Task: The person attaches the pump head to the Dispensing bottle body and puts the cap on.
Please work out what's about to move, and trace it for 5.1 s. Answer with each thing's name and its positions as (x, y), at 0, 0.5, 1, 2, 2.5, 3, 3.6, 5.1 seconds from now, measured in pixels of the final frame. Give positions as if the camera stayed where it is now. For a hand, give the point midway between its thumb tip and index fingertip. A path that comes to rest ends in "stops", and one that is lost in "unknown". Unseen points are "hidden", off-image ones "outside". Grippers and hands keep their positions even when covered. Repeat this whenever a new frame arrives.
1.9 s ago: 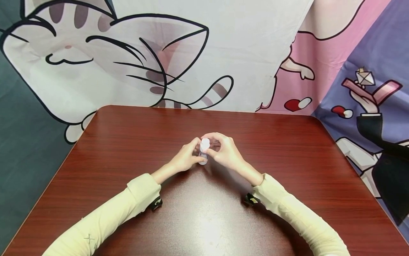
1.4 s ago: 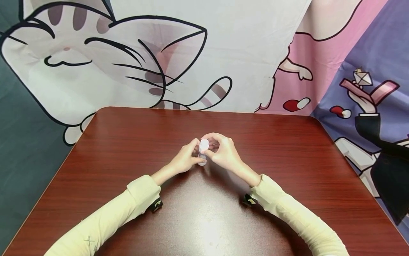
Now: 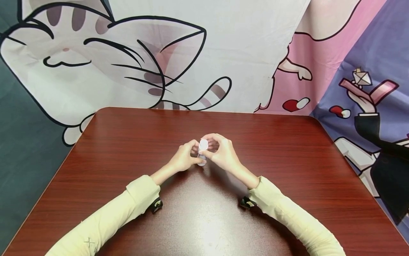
right hand: (200, 146) (200, 147) (203, 146) (210, 141) (209, 142) (209, 144) (210, 144) (211, 139)

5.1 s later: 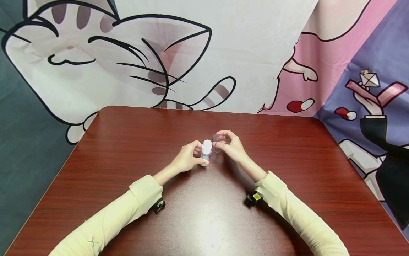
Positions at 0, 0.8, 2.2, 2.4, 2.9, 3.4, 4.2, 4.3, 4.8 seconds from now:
clear plastic cap: (217, 142) (217, 140) (217, 133) (217, 133) (214, 133) (212, 134) (209, 138) (208, 139) (208, 142)
right hand: (215, 139) (215, 135) (218, 127) (217, 126) (214, 128) (211, 130) (207, 137) (207, 138) (207, 141)

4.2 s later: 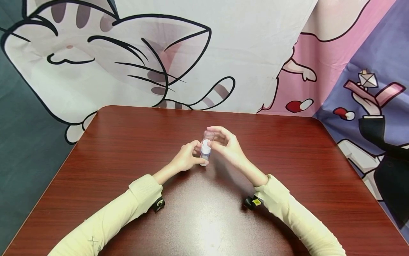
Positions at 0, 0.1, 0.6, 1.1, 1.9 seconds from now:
clear plastic cap: (208, 138) (208, 139) (207, 142) (207, 144) (206, 146)
right hand: (207, 136) (207, 137) (206, 141) (205, 142) (205, 145)

